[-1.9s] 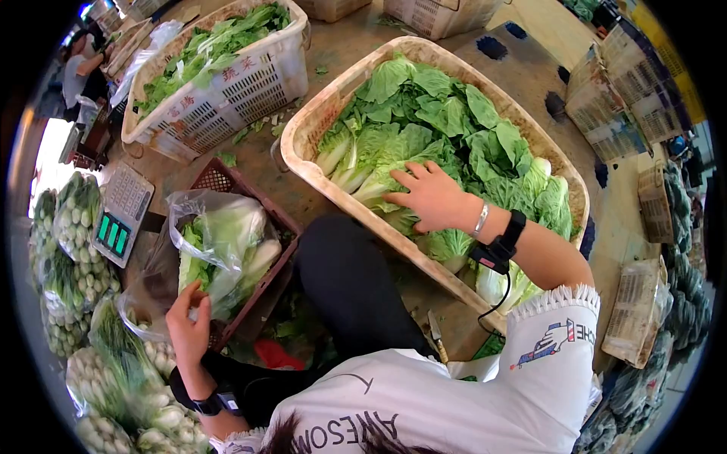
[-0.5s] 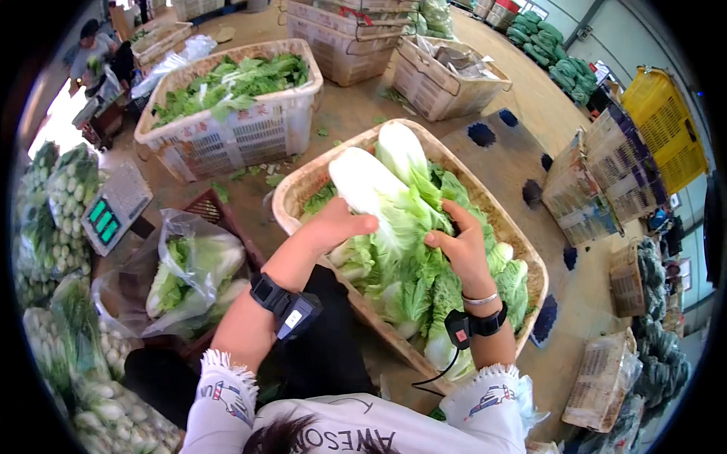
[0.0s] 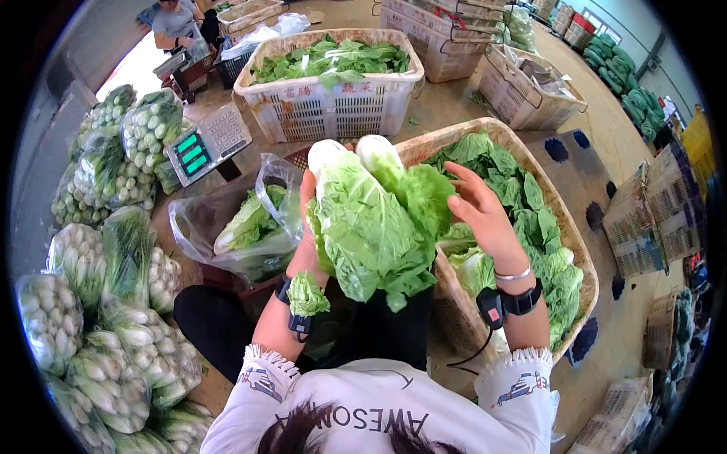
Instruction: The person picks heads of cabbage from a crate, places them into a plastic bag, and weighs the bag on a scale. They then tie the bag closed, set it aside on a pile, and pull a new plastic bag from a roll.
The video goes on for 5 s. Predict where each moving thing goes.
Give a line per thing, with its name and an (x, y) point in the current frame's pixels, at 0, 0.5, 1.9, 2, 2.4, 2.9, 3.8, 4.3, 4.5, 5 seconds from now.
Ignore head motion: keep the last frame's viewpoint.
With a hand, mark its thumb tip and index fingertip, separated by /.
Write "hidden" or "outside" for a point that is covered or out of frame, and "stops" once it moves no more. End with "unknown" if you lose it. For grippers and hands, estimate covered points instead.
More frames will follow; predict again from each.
bunch of cabbage heads: (369, 221) (343, 250) (308, 304) (304, 307) (236, 339) (236, 340) (228, 368) (236, 361) (233, 342) (242, 334)
single cabbage head: hidden hidden (409, 227) (344, 231) (282, 304) (281, 298) (295, 359) (305, 347) (296, 318) (304, 327)
torn cabbage leaf: hidden hidden hidden hidden hidden hidden (320, 307) (330, 303) (334, 298) hidden
left hand: (309, 167)/(357, 149) (348, 238)/(346, 190) (255, 286)/(309, 262) (245, 286)/(298, 256) (197, 320)/(235, 274) (197, 325)/(229, 286) (212, 333)/(248, 322) (194, 311)/(228, 296) (200, 305)/(237, 289) (222, 323)/(261, 297)
right hand: (451, 195)/(450, 165) (374, 292)/(366, 216) (415, 234)/(437, 193) (353, 252)/(366, 206) (287, 279)/(276, 261) (264, 299)/(252, 251) (262, 315)/(253, 305) (264, 316)/(260, 306) (259, 269)/(267, 260) (262, 150)/(264, 135)

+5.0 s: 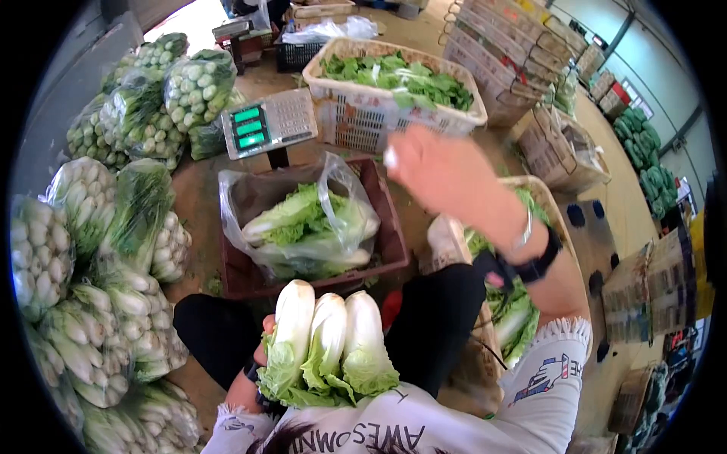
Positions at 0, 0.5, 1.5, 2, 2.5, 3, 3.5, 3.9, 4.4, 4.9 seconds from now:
clear plastic bag: (301, 221) (301, 221) (301, 221) (279, 230) (261, 224) (246, 206) (273, 231) (286, 221) (252, 205) (243, 197)
bunch of cabbage heads: (312, 346) (298, 286) (270, 232) (275, 243) (285, 229) stops
single cabbage head: (367, 344) (332, 266) hidden hidden hidden hidden hidden hidden hidden hidden
left hand: (273, 326)/(320, 305) (257, 263)/(301, 251) (242, 240)/(255, 228) (262, 252)/(272, 247) (229, 248)/(241, 250) (205, 176)/(225, 176) (212, 211)/(232, 208) (205, 201)/(225, 194) (178, 178)/(205, 175) (194, 182)/(223, 182)
right hand: (401, 163)/(407, 149) (330, 262)/(329, 226) (236, 224)/(241, 221) (278, 258)/(250, 226) (281, 246)/(251, 215) (286, 257)/(265, 251) (314, 196)/(307, 183) (402, 159)/(392, 157) (286, 253)/(262, 244) (269, 221)/(264, 212)

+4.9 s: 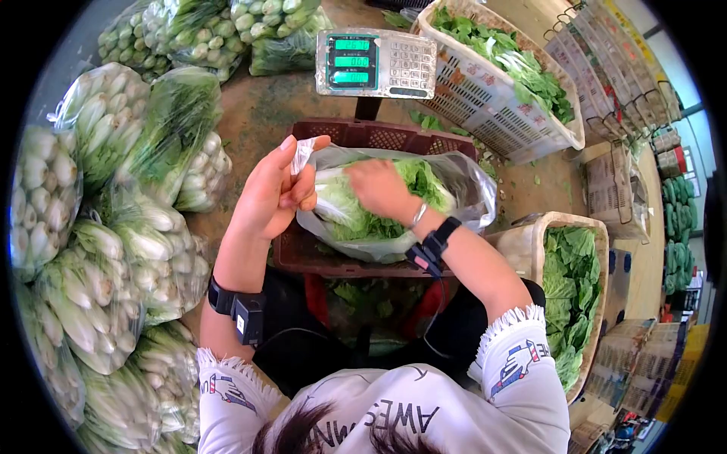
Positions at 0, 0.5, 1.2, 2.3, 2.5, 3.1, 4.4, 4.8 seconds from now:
clear plastic bag: (392, 199) (419, 211) (420, 219) (556, 381) (556, 381) (556, 381) (382, 208) (415, 211)
bunch of cabbage heads: hidden (553, 381) (553, 381) (553, 398) (556, 402) (593, 366) (436, 214) (457, 219)
left hand: (286, 131)/(328, 138) (283, 125)/(311, 126) (331, 143)/(311, 115) (551, 395)/(542, 392) (554, 392)/(545, 392) (563, 327)/(562, 324) (449, 251)/(443, 257) (442, 246)/(454, 197)
right hand: (353, 185)/(348, 171) (400, 228)/(399, 208) (526, 391)/(553, 384) (533, 422)/(529, 416) (537, 419)/(536, 410) (563, 382)/(574, 369) (466, 203)/(467, 204) (507, 181)/(509, 167)

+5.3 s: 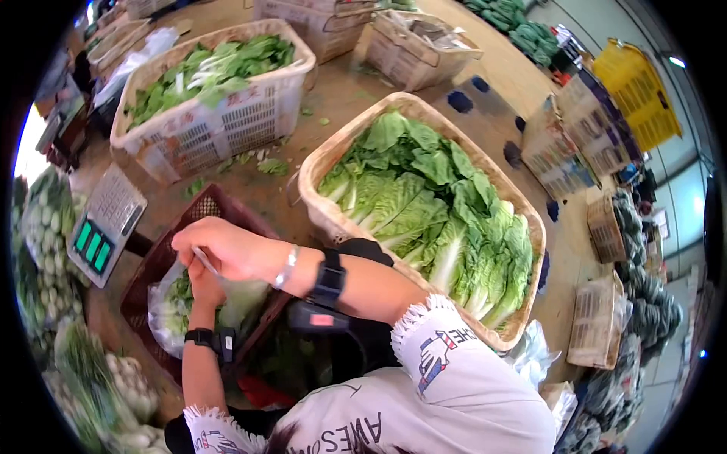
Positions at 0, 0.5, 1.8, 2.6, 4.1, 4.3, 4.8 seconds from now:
clear plastic bag: (204, 304) (193, 291) (199, 287) stops
bunch of cabbage heads: (392, 142) (392, 142) (404, 139) (415, 133) (379, 196) (351, 264) (316, 341)
left hand: (222, 258)/(217, 240) (239, 299)/(246, 294) (410, 128)/(382, 134) (428, 126)/(410, 118) (303, 156)/(345, 143) (275, 261)/(325, 232) (225, 322)/(246, 294)
right hand: (178, 235)/(186, 243) (183, 199)/(190, 203) (420, 122)/(428, 128) (437, 125)/(433, 125) (439, 132)/(408, 113) (413, 188)/(377, 167) (386, 285)/(345, 287)

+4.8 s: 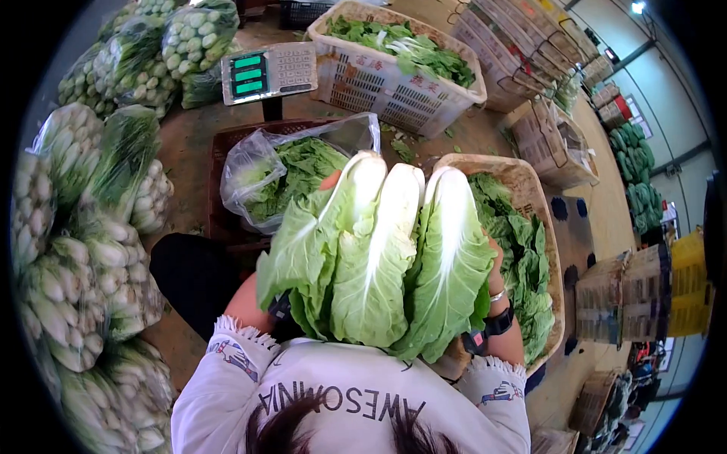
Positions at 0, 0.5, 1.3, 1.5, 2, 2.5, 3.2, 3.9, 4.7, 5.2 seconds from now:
clear plastic bag: (290, 173) (290, 173) (290, 173) (290, 173) (290, 173) (290, 173) (290, 173) (290, 173) (290, 173) (267, 186)
bunch of cabbage heads: (384, 259) (371, 277) (375, 272) (376, 271) (382, 270) (381, 262) (376, 271) (322, 183) (266, 179) (261, 183)
loose outer cabbage leaves: hidden hidden (400, 134) (374, 180) (407, 136) (416, 80) hidden hidden hidden hidden
left hand: (361, 179)/(387, 177) (363, 208)/(389, 209) (354, 219)/(380, 229) (353, 209)/(381, 216) (359, 217)/(387, 226) (360, 208)/(384, 222) (362, 218)/(381, 231) (261, 179)/(292, 163) (226, 190)/(247, 174) (228, 198)/(232, 197)
right hand: (480, 232)/(456, 217) (447, 257)/(444, 221) (410, 146)/(407, 157) (399, 224)/(389, 206) (425, 172)/(420, 188) (473, 82)/(476, 87) (417, 273)/(430, 266) (288, 149)/(293, 158) (241, 145)/(241, 144) (232, 155)/(235, 155)

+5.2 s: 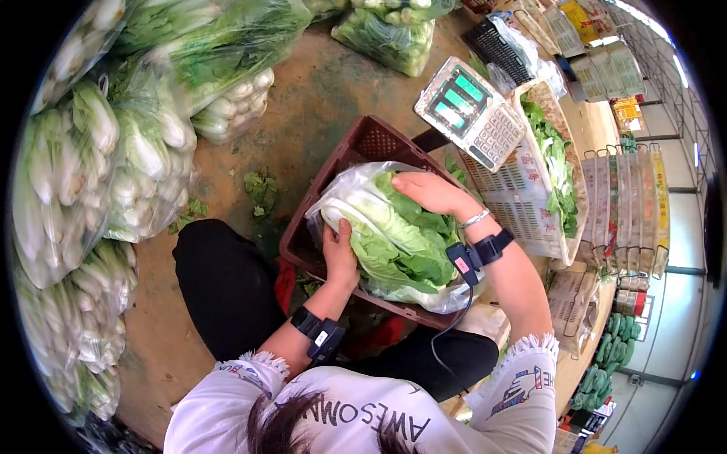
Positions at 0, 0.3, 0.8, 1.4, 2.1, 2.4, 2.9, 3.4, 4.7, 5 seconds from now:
clear plastic bag: (386, 227) (397, 221) (396, 225) (408, 232) (423, 243) (439, 258) (418, 247) (427, 260) (458, 279) (439, 259)
left hand: (346, 215)/(342, 207) (356, 223)/(350, 214) (320, 215)/(327, 216) (382, 272)/(376, 254) (449, 153)/(462, 184) (419, 167)/(456, 216) (429, 187)/(435, 181) (434, 262)/(463, 233) (444, 277)/(459, 254) (375, 272)/(358, 247)
right hand: (393, 187)/(387, 177) (382, 247)/(381, 188) (390, 244)/(392, 188) (376, 238)/(372, 203) (377, 253)/(367, 214) (383, 263)/(375, 220) (417, 269)/(433, 234) (530, 322)/(533, 290) (526, 346)/(531, 339) (452, 361)/(458, 344)

